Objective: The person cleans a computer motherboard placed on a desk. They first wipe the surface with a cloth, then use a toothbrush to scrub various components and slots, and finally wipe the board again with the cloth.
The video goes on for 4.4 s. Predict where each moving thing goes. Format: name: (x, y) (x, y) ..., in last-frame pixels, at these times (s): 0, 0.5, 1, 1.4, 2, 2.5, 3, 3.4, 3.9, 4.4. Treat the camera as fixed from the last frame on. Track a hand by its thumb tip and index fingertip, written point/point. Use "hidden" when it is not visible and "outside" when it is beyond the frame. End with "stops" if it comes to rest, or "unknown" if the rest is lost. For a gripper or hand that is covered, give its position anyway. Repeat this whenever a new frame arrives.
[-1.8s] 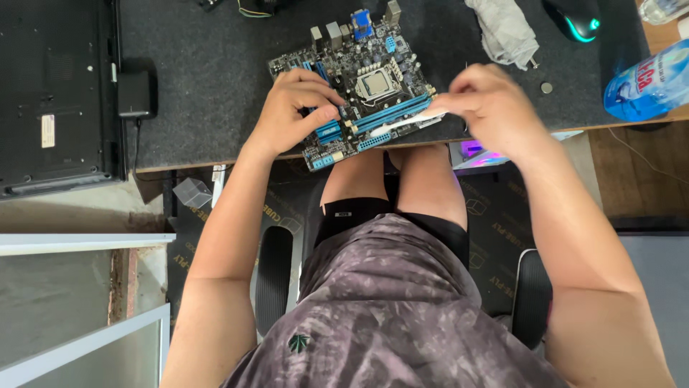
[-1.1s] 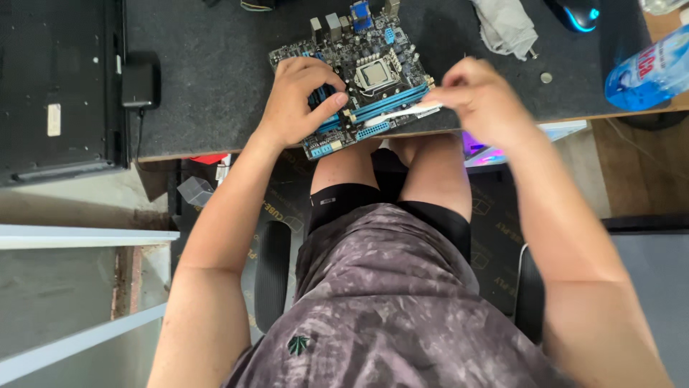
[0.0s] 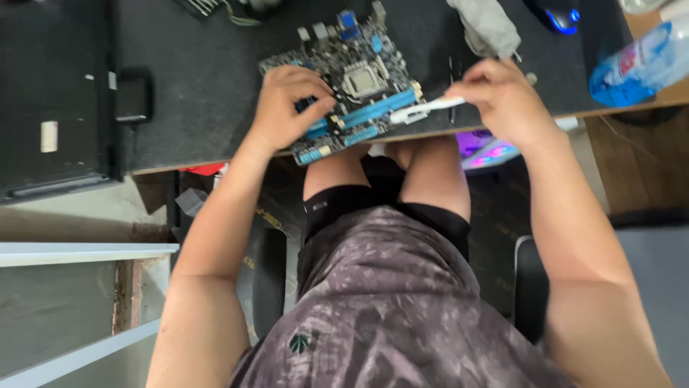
white toothbrush: (430, 107) (428, 122) (416, 133) (428, 127) (426, 124) (424, 128) (421, 128) (432, 130) stops
right hand: (479, 90)/(448, 94) (461, 149)/(448, 139) (444, 172)/(436, 150) (453, 163)/(445, 143) (445, 158)/(439, 137) (449, 161)/(442, 142) (445, 160)/(438, 140) (455, 165)/(447, 143) (447, 160)/(440, 140) (453, 162)/(445, 143)

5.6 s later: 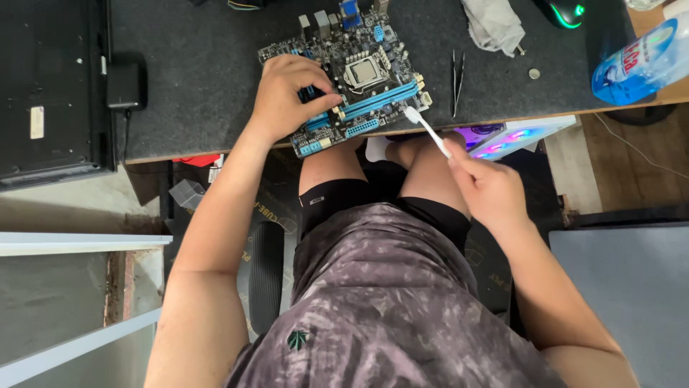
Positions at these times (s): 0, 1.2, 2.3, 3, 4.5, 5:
white toothbrush: (430, 130) (433, 128) (433, 133) (422, 128) (404, 127) (404, 130)
left hand: (341, 99)/(332, 97) (326, 81)/(323, 56) (331, 79)/(325, 56) (330, 81)/(325, 57) (335, 88)/(320, 71) (338, 91)/(322, 75)
right hand: (456, 165)/(448, 145) (455, 159)/(453, 142) (448, 167)/(446, 150) (441, 160)/(440, 141) (421, 166)/(413, 147) (419, 165)/(413, 147)

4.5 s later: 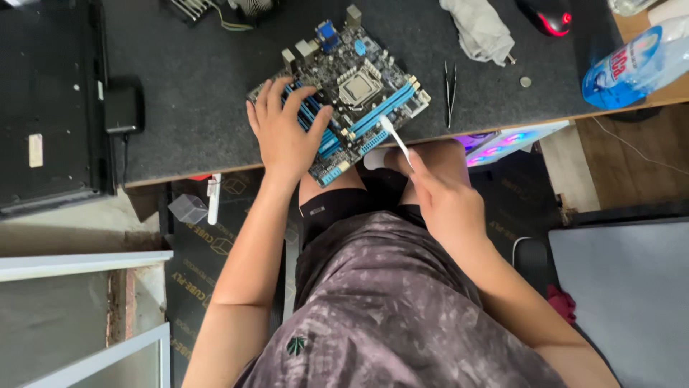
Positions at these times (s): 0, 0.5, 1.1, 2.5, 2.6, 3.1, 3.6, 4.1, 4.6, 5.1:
white toothbrush: (398, 140) (399, 143) (413, 143) (371, 137) (382, 128) (369, 137) (398, 155) (361, 168) (371, 165) (362, 164)
right hand: (417, 177)/(408, 159) (415, 177)/(408, 159) (432, 174)/(422, 158) (421, 123)/(387, 132) (426, 116)/(398, 123) (421, 136)/(385, 134) (414, 189)/(409, 168) (385, 195)/(369, 174) (398, 191)/(381, 172) (390, 187)/(373, 168)

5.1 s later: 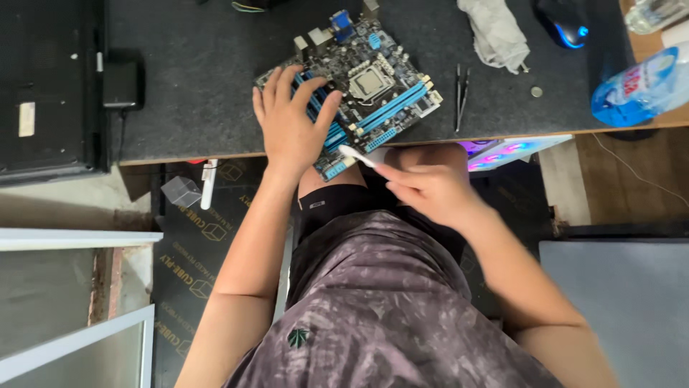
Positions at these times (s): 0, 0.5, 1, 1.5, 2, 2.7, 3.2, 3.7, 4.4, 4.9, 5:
motherboard with blue slots: (350, 92) (350, 92) (351, 94) (366, 94) (382, 78) (385, 75) (386, 75) (435, 36) (435, 36) (390, 73) (389, 78)
white toothbrush: (367, 161) (377, 155) (377, 159) (425, 147) (444, 113) (446, 112) (453, 131) (458, 137) (447, 125) (444, 121) (446, 112)
left hand: (334, 97)/(328, 81) (337, 96)/(327, 84) (337, 114)/(322, 79) (368, 179)/(366, 118) (426, 138)/(410, 101) (411, 97)/(408, 99) (424, 101)/(413, 97) (472, 186)/(509, 173) (528, 259)/(494, 346) (354, 151)/(340, 82) (359, 164)/(349, 83)
right hand: (393, 187)/(378, 166) (406, 168)/(383, 156) (401, 178)/(384, 161) (437, 179)/(435, 161) (441, 154)/(441, 126) (450, 151)/(445, 129) (460, 174)/(453, 144) (474, 180)/(459, 144) (455, 165)/(448, 137) (449, 160)/(446, 136) (447, 152)/(446, 128)

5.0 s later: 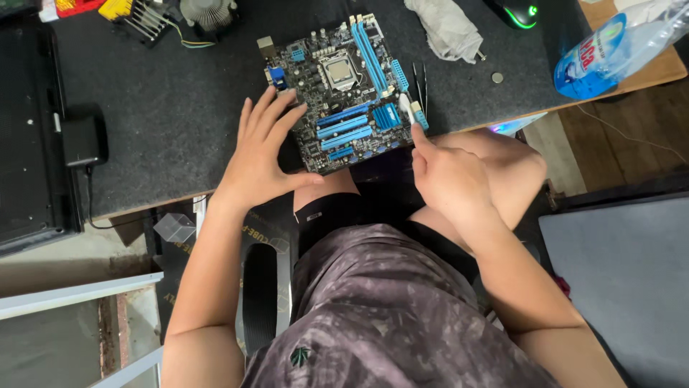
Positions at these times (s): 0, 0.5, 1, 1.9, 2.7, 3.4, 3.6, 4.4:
white toothbrush: (410, 114) (411, 117) (415, 126) (402, 152) (411, 143) (417, 124) (382, 139) (388, 132)
left hand: (331, 182)/(305, 105) (333, 176)/(322, 111) (333, 176)/(321, 111) (337, 180)/(317, 113) (329, 166)/(317, 104) (330, 168)/(318, 106) stops
right hand: (418, 154)/(415, 129) (422, 155)/(414, 127) (429, 161)/(419, 135) (414, 191)/(412, 161) (471, 155)/(425, 145) (479, 115)/(433, 126) (443, 134)/(395, 139) (447, 135)/(404, 133)

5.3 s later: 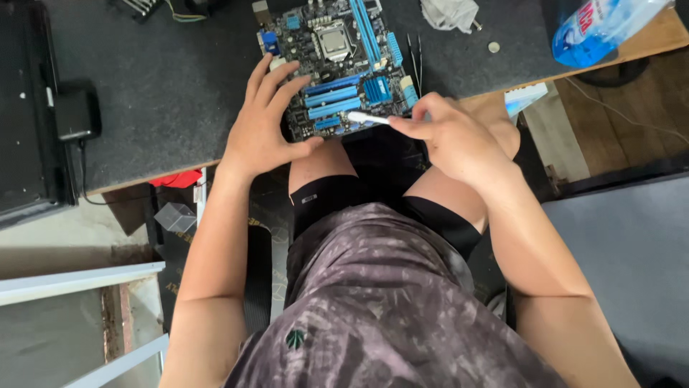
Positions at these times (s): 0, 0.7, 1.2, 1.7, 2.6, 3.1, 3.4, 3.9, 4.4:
white toothbrush: (377, 120) (406, 113) (411, 130) (401, 135) (376, 108) (366, 102) (370, 113) (368, 111) (369, 128)
right hand: (436, 137)/(391, 126) (470, 135)/(421, 117) (430, 162)/(409, 150) (418, 167)/(406, 136) (387, 140)/(373, 123) (378, 139)/(373, 111) (384, 147)/(375, 123) (381, 143)/(374, 117) (387, 165)/(371, 139)

